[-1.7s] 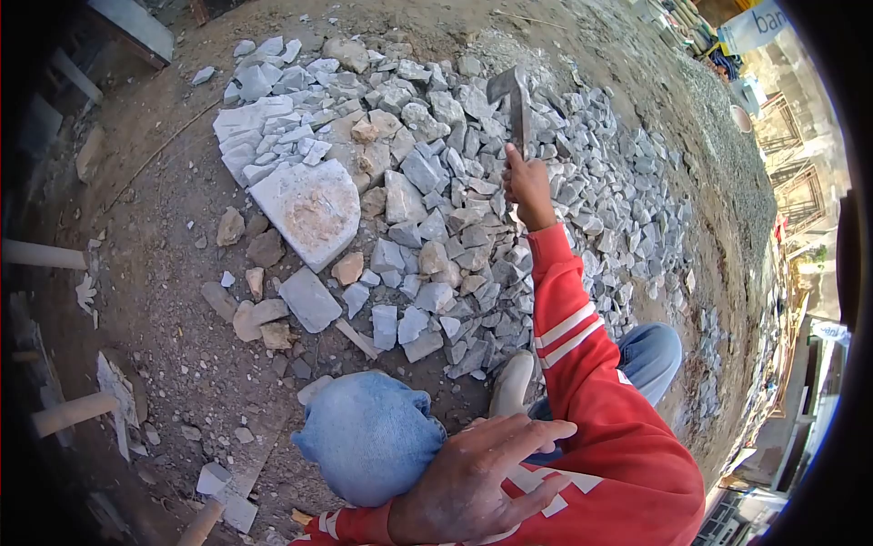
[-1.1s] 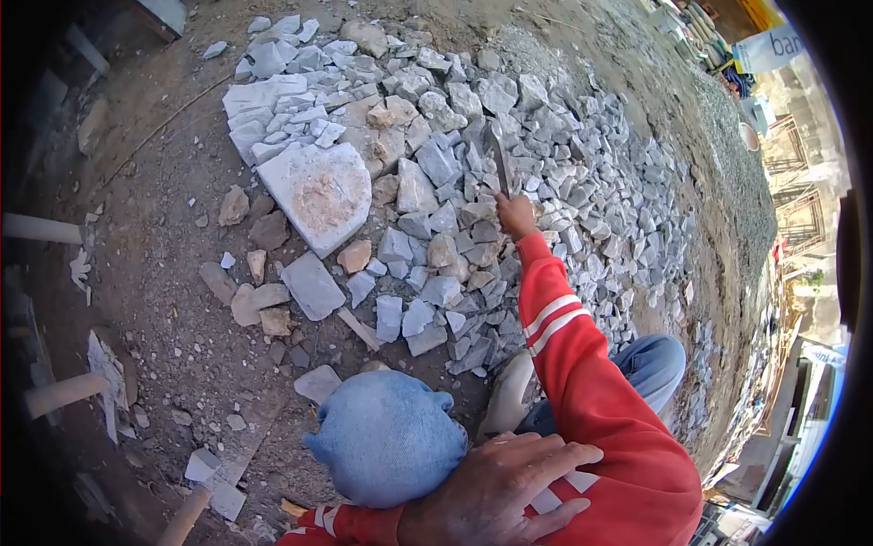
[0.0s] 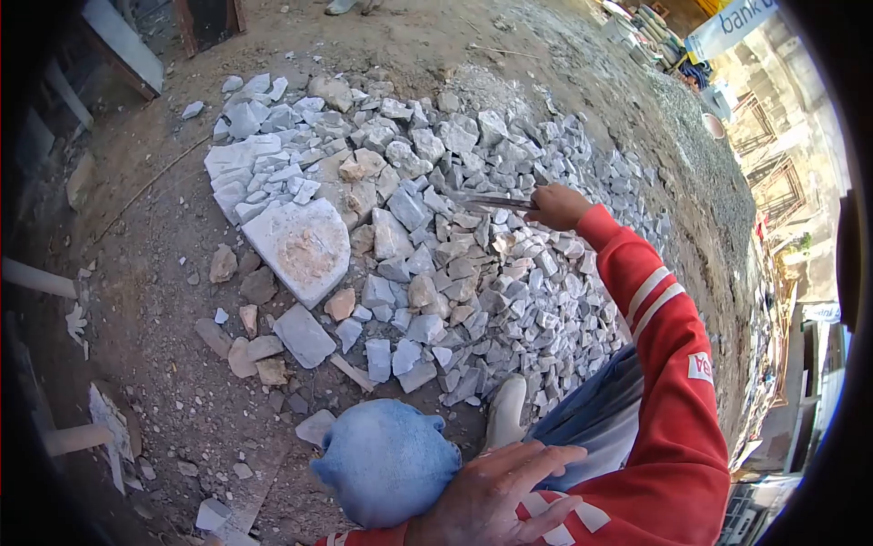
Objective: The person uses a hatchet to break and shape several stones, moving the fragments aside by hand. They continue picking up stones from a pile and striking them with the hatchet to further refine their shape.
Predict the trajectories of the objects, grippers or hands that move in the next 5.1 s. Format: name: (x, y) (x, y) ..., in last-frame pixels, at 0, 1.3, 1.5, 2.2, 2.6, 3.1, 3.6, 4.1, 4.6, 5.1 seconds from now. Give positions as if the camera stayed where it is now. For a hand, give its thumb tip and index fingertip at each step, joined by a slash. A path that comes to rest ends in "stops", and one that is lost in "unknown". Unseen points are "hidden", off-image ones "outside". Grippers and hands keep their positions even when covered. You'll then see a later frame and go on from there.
metal hatchet: (491, 202) (490, 275) (487, 270) (495, 276) (511, 263) (464, 235) (402, 199) (381, 206) (745, 74) (343, 234)
left hand: (574, 502)/(580, 459) (366, 88)/(346, 56) (343, 122)/(330, 109) (308, 200)/(299, 196) (256, 197)/(254, 195) (205, 209)/(206, 213) (215, 199)/(213, 200) (214, 197)/(211, 201) (224, 192)/(219, 196) (216, 197)/(214, 196)
right hand: (525, 219)/(541, 212) (510, 273)/(511, 254) (510, 280)/(512, 259) (524, 266)/(522, 262) (542, 275)/(551, 269) unknown

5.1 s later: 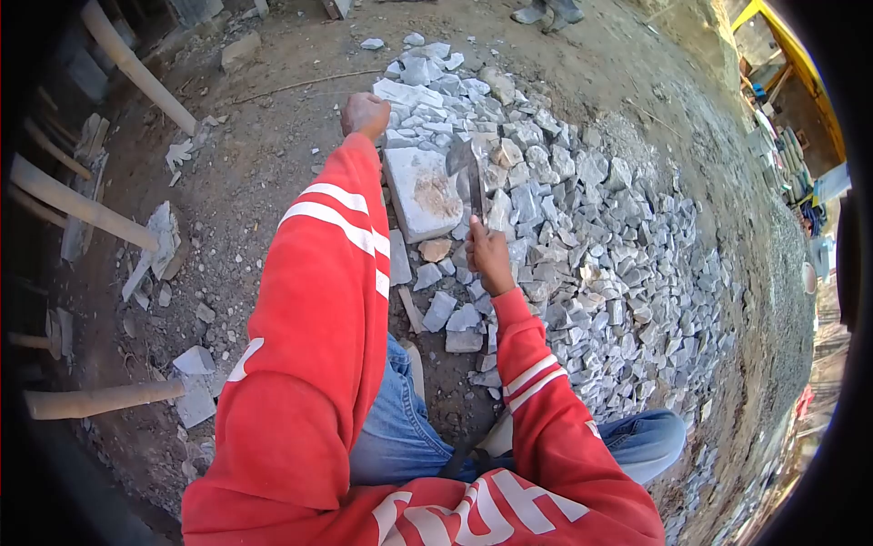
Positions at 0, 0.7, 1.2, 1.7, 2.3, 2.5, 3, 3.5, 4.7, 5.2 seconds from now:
metal hatchet: (473, 184) (472, 224) (781, 127) (529, 133) (466, 228) (635, 94) (449, 208) (558, 153) (677, 166) (472, 219)
left hand: (383, 109)/(380, 109) (404, 102)/(399, 104) (389, 111)/(384, 114) (395, 113)/(391, 114) (394, 103)/(389, 105) (387, 105)/(383, 104) (375, 107)/(373, 108) (389, 103)/(386, 103) (364, 120)/(362, 119) (394, 123)/(394, 130)
right hand: (473, 222)/(468, 250) (462, 263)/(471, 275) (776, 89)/(738, 112) (522, 183)/(528, 220) (463, 262)/(468, 289) (604, 151)/(593, 190) (442, 250)/(449, 267) (555, 207)/(545, 222) (527, 137)/(513, 145) (470, 252)/(467, 270)

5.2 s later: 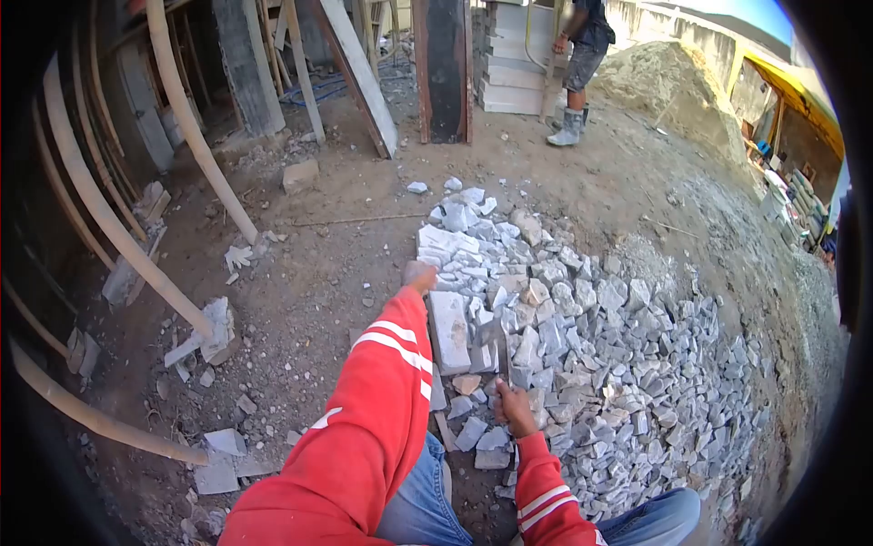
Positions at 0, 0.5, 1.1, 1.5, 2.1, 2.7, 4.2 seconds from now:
metal hatchet: (501, 352) (538, 344) (567, 384) (565, 383) (728, 316) (603, 338) (561, 360)
angular light gray stone fragment: (479, 332) (479, 332) (489, 354) (489, 353) (545, 349) (577, 337) hidden
left hand: (436, 268)/(436, 274) (437, 244)/(432, 236) (467, 357)/(488, 348) (475, 362)/(493, 351) (513, 344)/(520, 328) (536, 366)/(555, 335) (586, 535)/(615, 496)
right hand: (499, 380)/(496, 395) (535, 368)/(526, 380) (555, 400)/(548, 400) (555, 397)/(550, 399) (688, 360)/(681, 354) (589, 372)/(579, 391) (567, 382)/(579, 401)

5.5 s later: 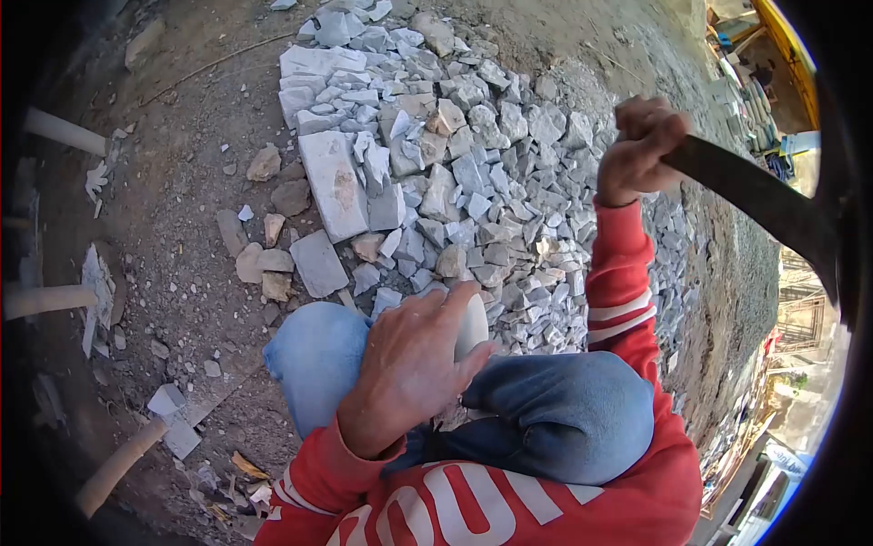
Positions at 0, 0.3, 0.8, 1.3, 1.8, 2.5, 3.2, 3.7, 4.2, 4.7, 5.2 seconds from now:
metal hatchet: (771, 202) (528, 120) (517, 151) (785, 162) (569, 80) (564, 107) (538, 144) (709, 162) (678, 101) (558, 143) (796, 196)
left hand: (483, 350)/(469, 292) (365, 357)/(356, 276) (403, 298)/(422, 225) (415, 289)/(427, 232) (417, 285)/(428, 227) (418, 281)/(433, 219) (409, 290)/(423, 227) (411, 268)/(423, 211) (400, 276)/(412, 215) (404, 264)/(417, 206) (394, 259)/(404, 198)
right hand: (680, 120)/(649, 134) (523, 151)/(525, 176) (509, 189)/(512, 187) (740, 107)/(708, 133) (561, 128)/(556, 158) (555, 144)/(547, 170) (529, 168)/(532, 189) (640, 122)/(621, 134) (646, 142)/(626, 149) (545, 167)/(547, 180) (762, 149)/(737, 155)

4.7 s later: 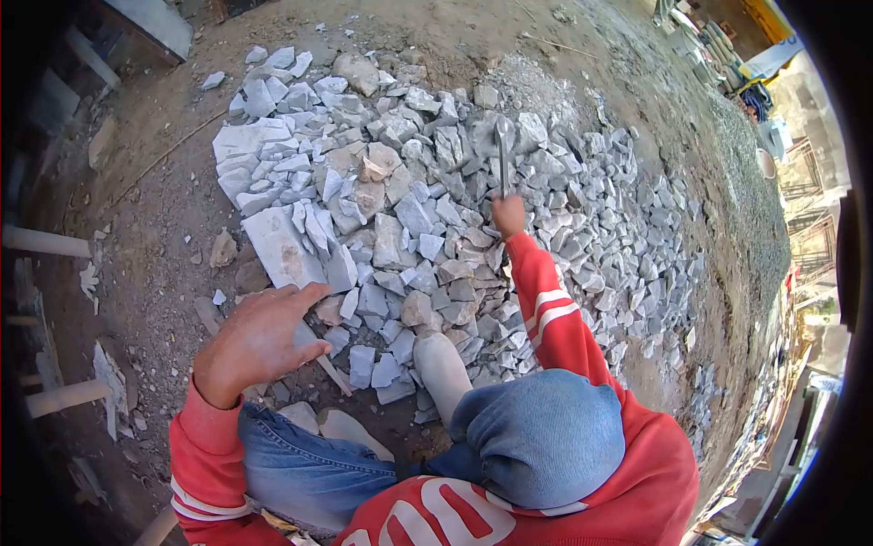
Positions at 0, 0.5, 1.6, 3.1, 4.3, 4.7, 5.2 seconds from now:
metal hatchet: (503, 154) (784, 152) (499, 163) (505, 165) (578, 180) (428, 217) (421, 230)
left hand: (321, 349)/(324, 289) (314, 344)/(313, 282) (307, 344)/(306, 288) (303, 344)/(301, 290) (276, 283)/(259, 236) (300, 265)/(244, 255) (309, 268)/(254, 262)
right hand: (494, 185)/(501, 196) (725, 100)/(693, 119) (491, 186)/(494, 204) (510, 185)/(505, 197) (520, 214)/(518, 234) (430, 265)/(434, 278) (425, 271)/(429, 278)

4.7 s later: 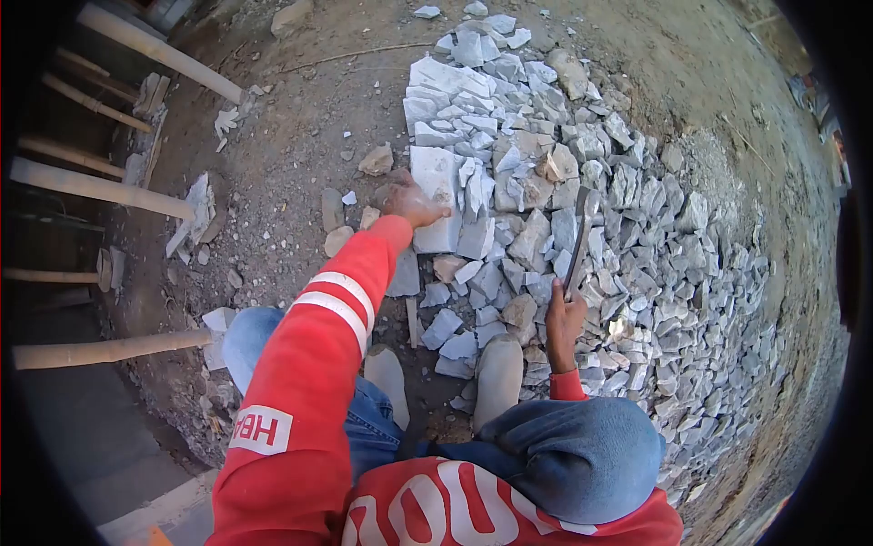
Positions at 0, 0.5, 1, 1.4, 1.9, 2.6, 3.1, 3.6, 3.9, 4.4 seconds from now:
metal hatchet: (580, 239) (567, 246) (576, 257) (573, 257) (580, 175) (490, 141) (459, 223) (468, 208) (496, 136) (457, 203)
large white stone slab with brown patch: (435, 195) (432, 187) (395, 186) stops
flat gray rectangular stone: (404, 274) (404, 274) (371, 264) (368, 287) (361, 223) (346, 231) (354, 223) (344, 226) stops
left hand: (445, 214)/(398, 176) (451, 220)/(404, 187) (389, 260)/(383, 222) (386, 276)/(374, 253) (401, 208)/(381, 205) (393, 209)/(380, 210) (397, 210)/(386, 209) (399, 207)/(391, 204) stops
right hand: (558, 281)/(553, 294) (550, 284)/(549, 292) (552, 290)/(554, 298) (551, 294)/(553, 301) (568, 253)/(560, 252) (491, 225)/(494, 243) (471, 266)/(481, 283) (470, 271)/(483, 287) (480, 234)/(488, 263) (463, 263)/(478, 290)

